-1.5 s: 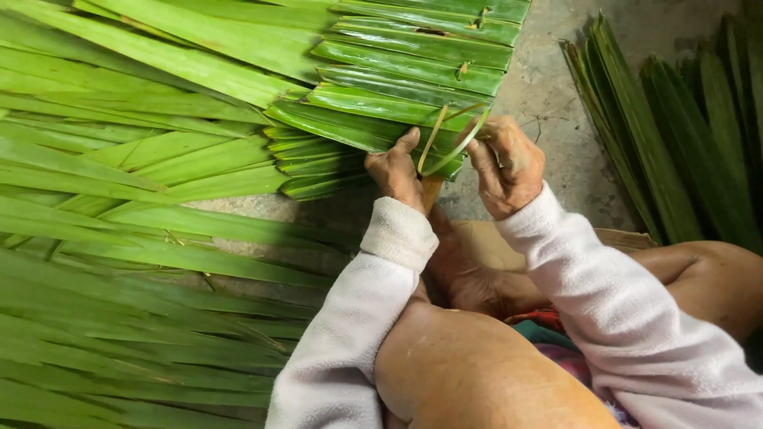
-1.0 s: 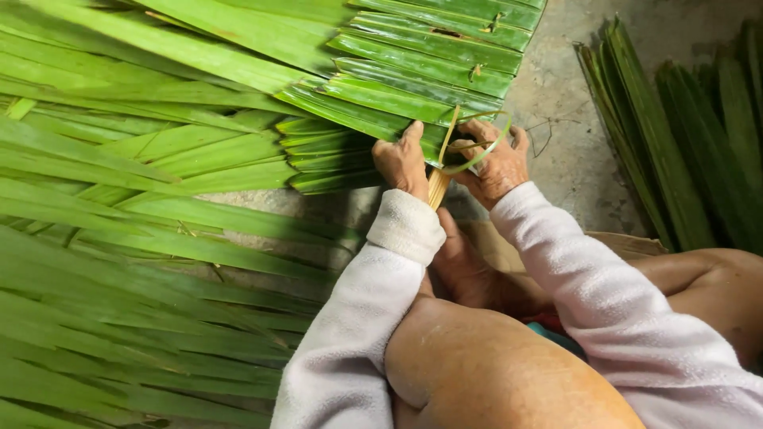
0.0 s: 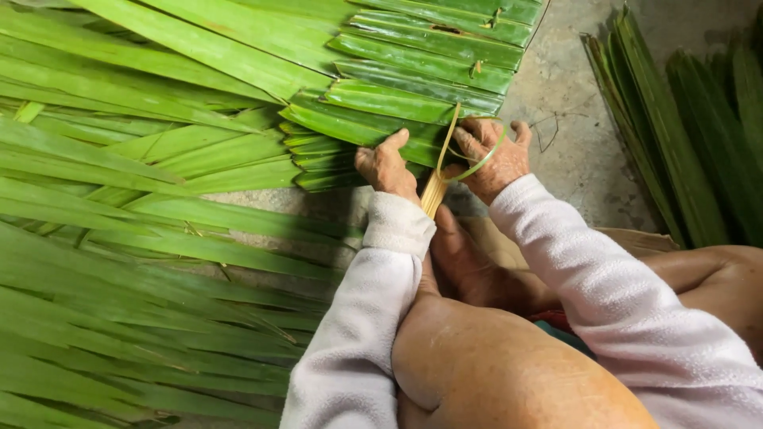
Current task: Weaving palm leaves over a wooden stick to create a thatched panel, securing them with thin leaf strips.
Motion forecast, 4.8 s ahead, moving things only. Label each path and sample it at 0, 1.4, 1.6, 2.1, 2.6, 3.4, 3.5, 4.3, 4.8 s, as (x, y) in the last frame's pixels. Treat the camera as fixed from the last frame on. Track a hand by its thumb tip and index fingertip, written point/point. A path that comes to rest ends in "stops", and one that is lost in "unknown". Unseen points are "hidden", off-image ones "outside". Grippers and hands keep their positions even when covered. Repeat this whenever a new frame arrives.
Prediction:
thatched palm leaf panel: (420, 69) (405, 70) (407, 76) (405, 73) (409, 66) (406, 63) (407, 64) (409, 62) (413, 59)
flat wooden stick: (430, 200) (421, 205) (419, 220) (413, 223) (410, 229) (407, 232) (407, 235) (403, 234) (399, 243)
thin leaf strip: (489, 155) (482, 155) (479, 157) (466, 149) (454, 139) (451, 132) (453, 129) (451, 122) (442, 144)
left hand: (403, 125)/(371, 132) (385, 133)/(358, 134) (391, 128)/(364, 128) (358, 137)/(310, 136) (426, 130)/(404, 91) (420, 129)/(416, 86) (420, 128)/(417, 85) (427, 130)/(434, 95) (426, 131)/(434, 97)
right hand: (443, 171)/(453, 132) (440, 164)/(444, 128) (437, 161)/(444, 127) (439, 159)/(440, 126) (439, 163)/(443, 126) (430, 137)/(434, 134) (437, 142)/(435, 138) (428, 148)/(427, 143) (431, 226)/(428, 225)

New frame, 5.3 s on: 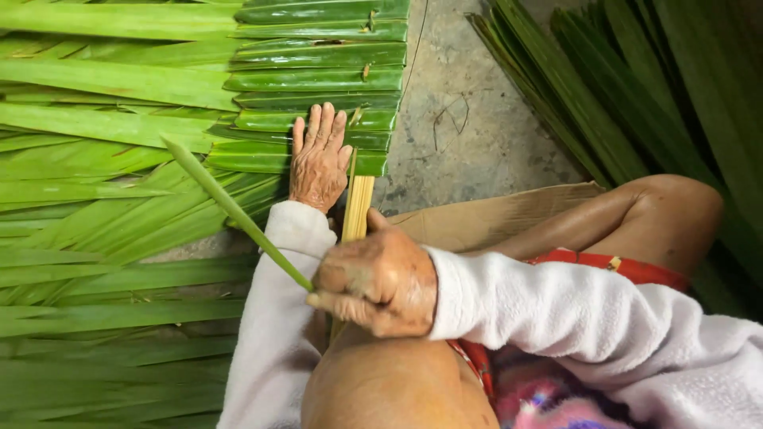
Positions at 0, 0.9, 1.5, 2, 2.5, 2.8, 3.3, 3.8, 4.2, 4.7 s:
thatched palm leaf panel: (312, 77) (313, 83) (310, 88) (310, 84) (311, 85) (308, 79) (278, 91) (301, 88) (309, 99) (305, 77)
flat wooden stick: (355, 220) (350, 270) (349, 270) (348, 273) (348, 274) (350, 263) (350, 259) (349, 254) (353, 257) (348, 246)
thin leaf strip: (244, 222) (276, 149) (277, 158) (274, 160) (273, 161) (344, 141) (412, 109) (398, 87) (391, 76) (328, 148)
left hand: (350, 145)/(343, 112) (351, 145)/(345, 109) (350, 143)/(344, 107) (351, 144)/(342, 107) (352, 148)/(344, 112) (350, 147)/(340, 111) (386, 187)/(384, 189) (336, 154)/(315, 134) (340, 150)/(312, 127) (306, 183)/(286, 165)
right hand: (321, 310)/(335, 308) (332, 237)/(342, 242) (337, 222)/(343, 242) (348, 227)/(355, 243) (345, 237)/(353, 259) (370, 188)/(360, 212) outside unknown

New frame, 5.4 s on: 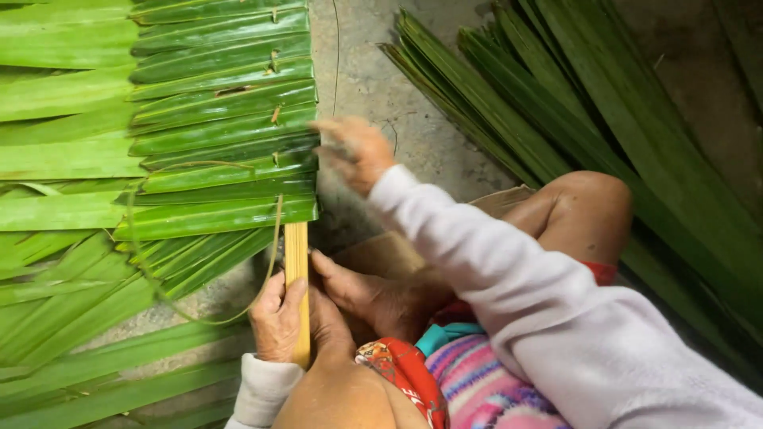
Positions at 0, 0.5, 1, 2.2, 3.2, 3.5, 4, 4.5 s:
thatched palm leaf panel: (221, 119) (186, 105) (190, 146) stops
flat wooden stick: (297, 286) (282, 275) (230, 247) stops
long dark green palm leaves: hidden (535, 114) (493, 84) (371, 231) (322, 239) (327, 233) (338, 211) (334, 211)
left hand: (304, 281)/(297, 273) (283, 232)/(272, 233) (274, 239)/(249, 239) (349, 263)/(339, 244) (305, 254)/(282, 232) (313, 250)/(287, 234) (310, 238)/(297, 229) (301, 239)/(294, 238)
right hand: (319, 147)/(311, 121) (486, 141)/(495, 120) (523, 120)/(523, 105) (409, 210)/(397, 202) (361, 247)/(351, 215) (364, 250)/(352, 214) (378, 214)/(369, 177) (402, 198)/(376, 173)

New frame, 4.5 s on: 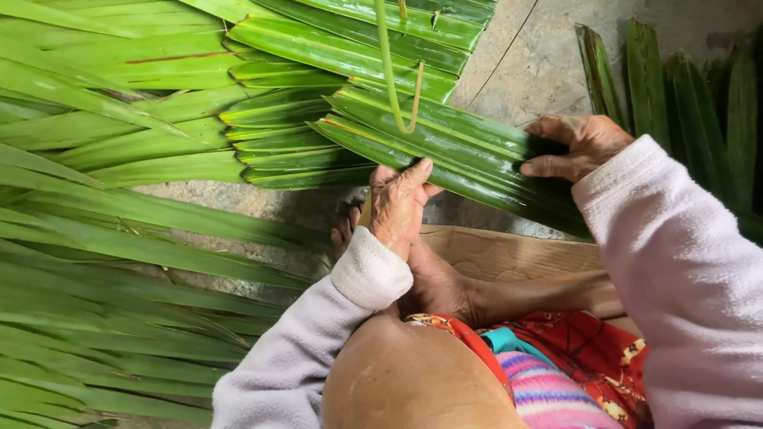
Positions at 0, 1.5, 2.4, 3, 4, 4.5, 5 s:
thatched palm leaf panel: (364, 33) (364, 33) (364, 33) (364, 33) (406, 34) (409, 29) (388, 27)
flat wooden stick: (367, 212) (367, 212) (367, 212) (387, 240) (400, 235) (407, 224) (395, 222)
long dark green palm leaves: (465, 157) (423, 172) (407, 149) (406, 154) (423, 150) (428, 148) (434, 151)
left hand: (424, 166)/(416, 162) (339, 140)/(299, 143) (326, 119)/(313, 132) (387, 198)/(390, 215) (390, 160)/(403, 165) (395, 125)/(400, 124) (414, 125)/(398, 122)
right hand: (534, 180)/(521, 143) (485, 191)/(488, 167) (460, 165)/(461, 139) (466, 175)/(443, 130) (469, 174)/(452, 121) (475, 171)/(461, 118) (476, 170)/(461, 118)

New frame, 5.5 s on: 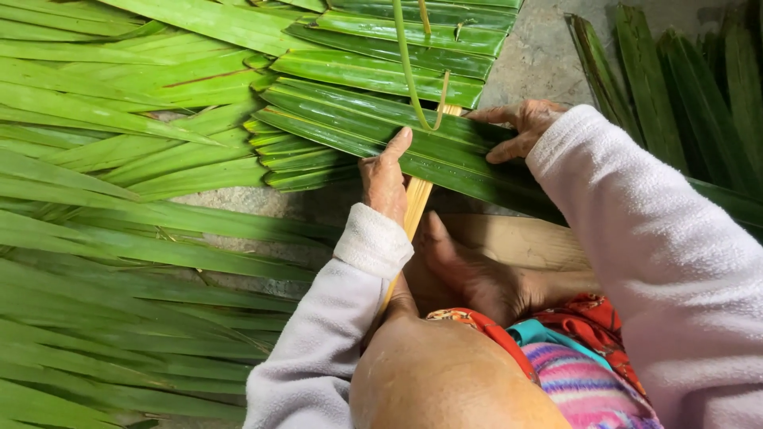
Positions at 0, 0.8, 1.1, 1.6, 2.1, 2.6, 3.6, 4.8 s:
long dark green palm leaves: (441, 150) (438, 153) (427, 144) (379, 119) (355, 124) (347, 140) (351, 140) (353, 138)
left hand: (415, 125)/(405, 127) (389, 127)/(372, 125) (390, 124)/(367, 121) (393, 117)/(380, 123) (396, 111)/(393, 125) (384, 133)/(376, 137) (377, 138)/(391, 148) (300, 119)/(305, 112)
right hand: (479, 164)/(465, 117) (468, 163)/(480, 126) (428, 184)/(484, 136) (377, 134)/(439, 136) (380, 124)/(417, 127) (382, 139)/(409, 132) (394, 135)/(416, 124) (406, 135)/(424, 123)

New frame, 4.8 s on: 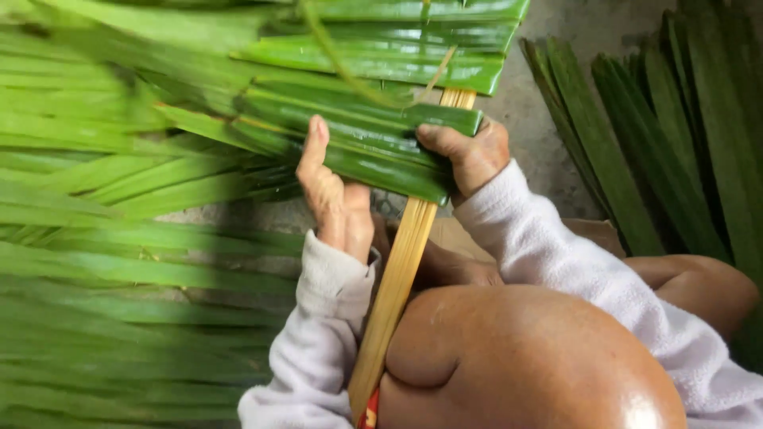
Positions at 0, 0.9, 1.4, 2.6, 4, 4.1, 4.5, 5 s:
thatched palm leaf panel: (399, 36) (399, 36) (399, 36) (365, 40) (366, 22) (366, 26) (362, 33) (352, 39)
flat wooden stick: (402, 262) (402, 262) (402, 262) (402, 262) (422, 162) (421, 164) (420, 161) (403, 171)
long dark green palm leaves: (364, 137) (352, 150) (347, 125) (334, 114) (329, 105) stops
left hand: (311, 119)/(312, 114) (308, 135)/(314, 142) (295, 128)/(310, 119) (315, 78)/(306, 94) (300, 94)/(289, 115) (300, 90)/(288, 115) (299, 90)/(290, 114) (298, 89)/(295, 103)
right hand: (418, 131)/(432, 121) (387, 149)/(439, 92) (416, 114)/(422, 76) (393, 182)/(399, 182) (433, 113)/(429, 76) (435, 109)/(428, 77) (430, 103)/(427, 76) (424, 118)/(421, 85)

